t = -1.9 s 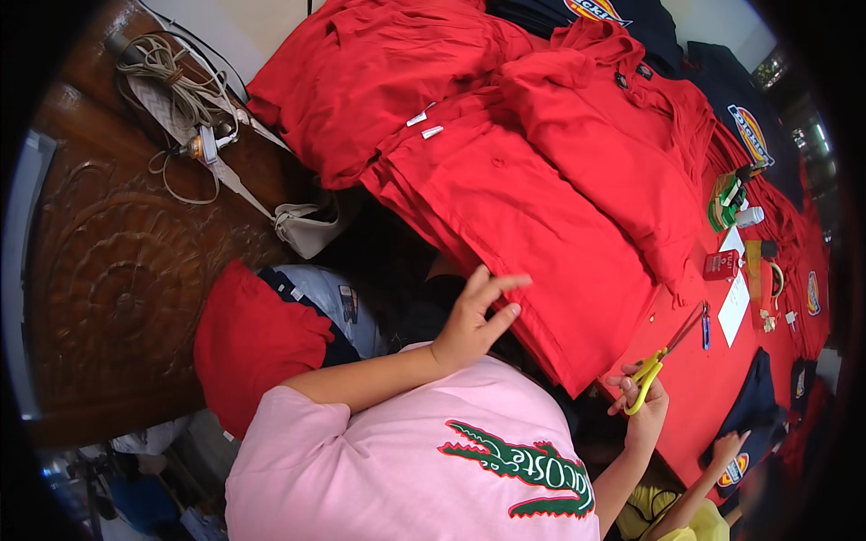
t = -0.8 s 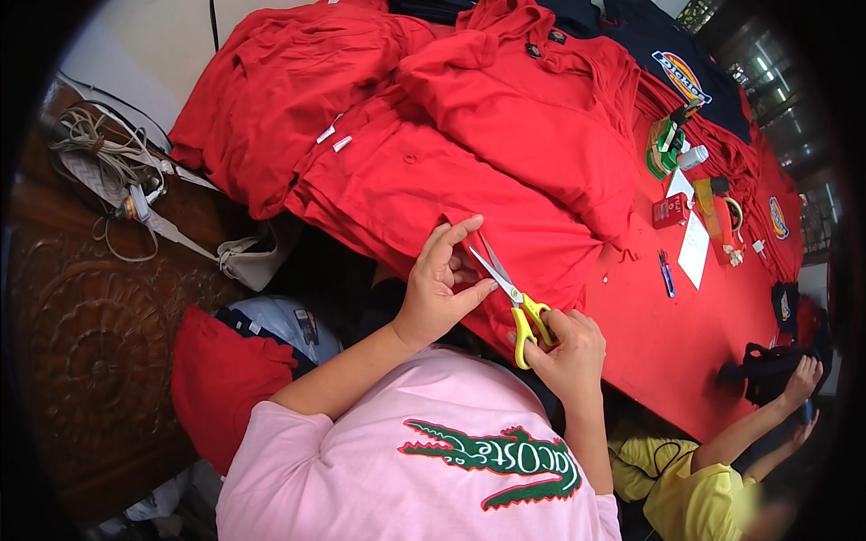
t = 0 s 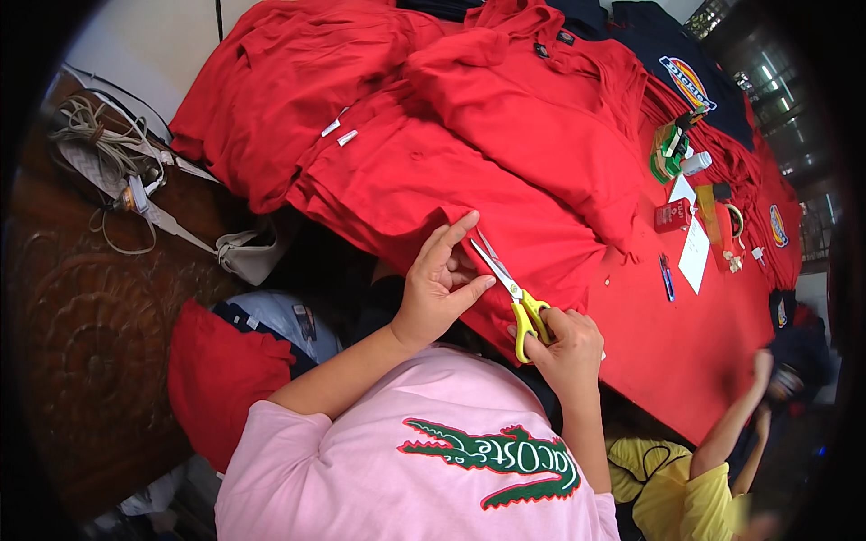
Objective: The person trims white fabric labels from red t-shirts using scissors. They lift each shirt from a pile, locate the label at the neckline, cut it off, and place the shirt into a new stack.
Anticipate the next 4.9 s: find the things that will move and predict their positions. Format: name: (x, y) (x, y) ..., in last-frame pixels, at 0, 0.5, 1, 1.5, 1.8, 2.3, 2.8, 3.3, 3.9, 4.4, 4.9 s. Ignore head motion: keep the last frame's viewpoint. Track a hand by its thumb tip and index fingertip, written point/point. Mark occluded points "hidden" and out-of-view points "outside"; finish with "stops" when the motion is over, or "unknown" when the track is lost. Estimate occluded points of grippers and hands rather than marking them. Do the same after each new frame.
yellow-handled scissors: (517, 293) (511, 289) (512, 285) (506, 283) (518, 301) (619, 345) (764, 217) (537, 344) (588, 361) (588, 347) (602, 348)
red t-shirt: (467, 203) (462, 200) (460, 200) (459, 197) (460, 205) (463, 222) (533, 115) (523, 133) stops
left hand: (487, 282)/(475, 214) (478, 273)/(460, 207) (466, 266)/(452, 211) (467, 266)/(448, 207) (461, 268)/(452, 214) (324, 190)/(335, 165) (392, 1)/outside (434, 254)/(445, 233) (312, 216)/(320, 215) (317, 198)/(314, 194) (290, 159)/(290, 170)
right hand: (524, 330)/(547, 332) (520, 326)/(541, 324) (516, 321)/(540, 324) (510, 318)/(535, 319) (495, 310)/(531, 291) (584, 351)/(597, 330) (729, 198)/(730, 191) (531, 357)/(545, 348) (567, 376)/(575, 370) (575, 373)/(580, 363) (590, 371)/(594, 361)

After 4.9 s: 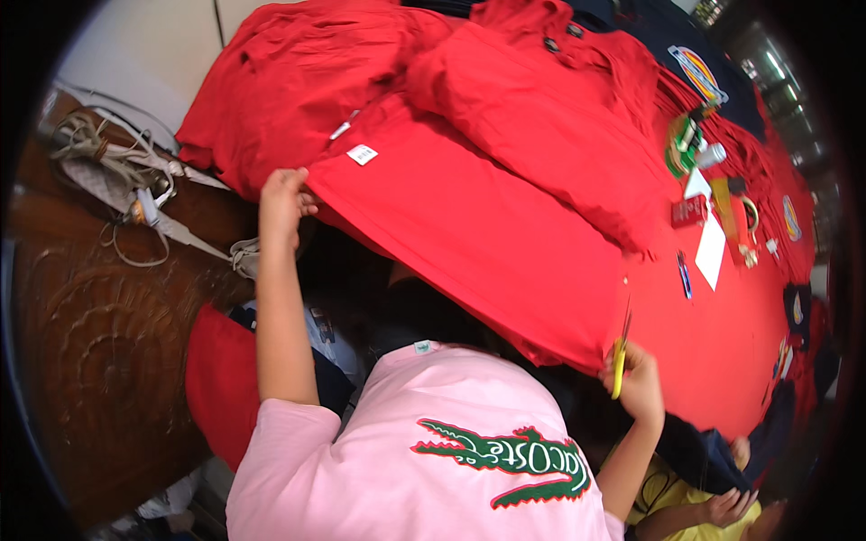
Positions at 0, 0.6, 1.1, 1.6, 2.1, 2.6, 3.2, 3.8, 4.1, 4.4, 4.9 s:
yellow-handled scissors: (621, 346) (667, 288) (612, 327) (628, 347) (607, 337) (612, 279) (551, 246) (548, 238) stops
red t-shirt: (474, 230) (530, 126) stops
left hand: (299, 165)/(300, 175) (460, 191)/(467, 185) (489, 320)/(500, 283) (294, 207)/(304, 195) (293, 205)/(301, 209) (292, 196)/(295, 192) (327, 199)/(329, 196) (388, 195)/(387, 194) (381, 187)/(379, 188) (385, 185)/(387, 182) (393, 181)/(397, 177)
right hand: (609, 370)/(613, 360) (623, 310)/(631, 301) (564, 352)/(584, 337) (590, 377)/(605, 365) (577, 366)/(589, 352) (604, 318)/(612, 301) (592, 264)/(597, 245) (425, 201)/(432, 192) (454, 300)/(459, 291) (542, 261)/(544, 248) (670, 301)/(677, 291)

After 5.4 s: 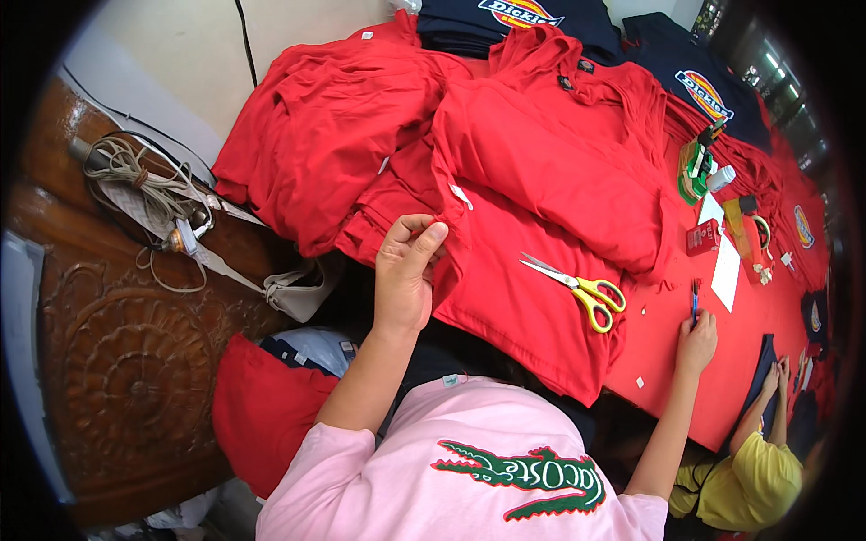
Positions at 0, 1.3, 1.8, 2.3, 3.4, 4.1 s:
blue thread snips: (694, 303) (482, 243) (519, 222) (492, 265) (545, 224) (479, 248)
red t-shirt: (514, 291) (492, 296) (499, 291) (488, 302) (498, 282) (497, 296)
left hand: (436, 230)/(432, 223) (450, 241)/(440, 225) (445, 237)/(436, 222) (466, 248)/(459, 224) (436, 207)/(436, 212) (451, 215)/(452, 229)
right hand: (694, 320)/(700, 316) (481, 257)/(488, 258) (513, 231)/(515, 239) (479, 267)/(481, 251) (508, 223)/(500, 225) (478, 235)/(476, 220)

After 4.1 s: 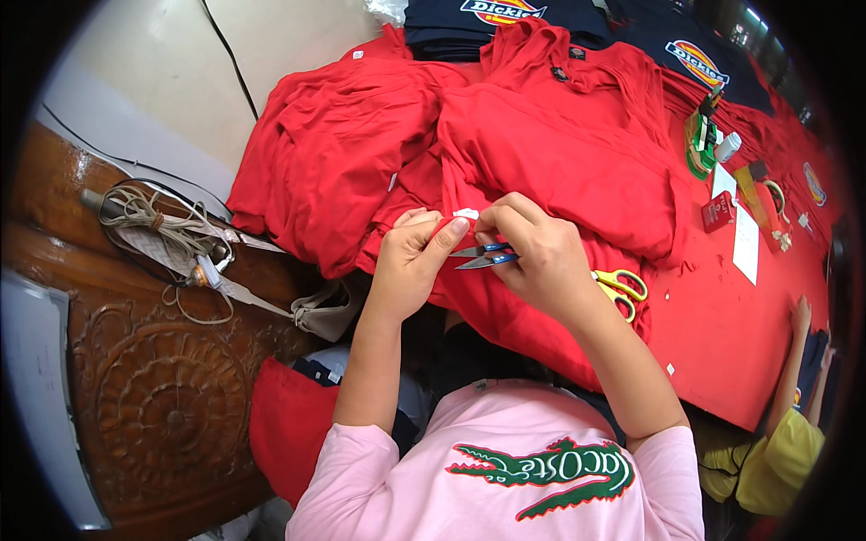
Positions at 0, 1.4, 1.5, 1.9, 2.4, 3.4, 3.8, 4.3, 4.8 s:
blue thread snips: (489, 256) (520, 255) (516, 255) (517, 254) (528, 264) (500, 381) (507, 252) stops
red t-shirt: (514, 300) (512, 301) (512, 302) (511, 302) (512, 301) (516, 273) (504, 299) stops
left hand: (459, 225)/(463, 238) (461, 235)/(467, 248) (462, 236)/(471, 248) (466, 237)/(474, 247) (459, 224)/(474, 238) (440, 212)/(458, 218) (443, 212)/(463, 221) (444, 214)/(467, 217) (450, 217)/(468, 219)
right hand: (489, 242)/(484, 227) (508, 270)/(516, 239) (501, 271)/(509, 242) (501, 266)/(508, 243) (479, 294)/(487, 273) (474, 390)/(490, 358) (490, 266)/(508, 242) (484, 264)/(498, 246) (490, 264)/(489, 253)

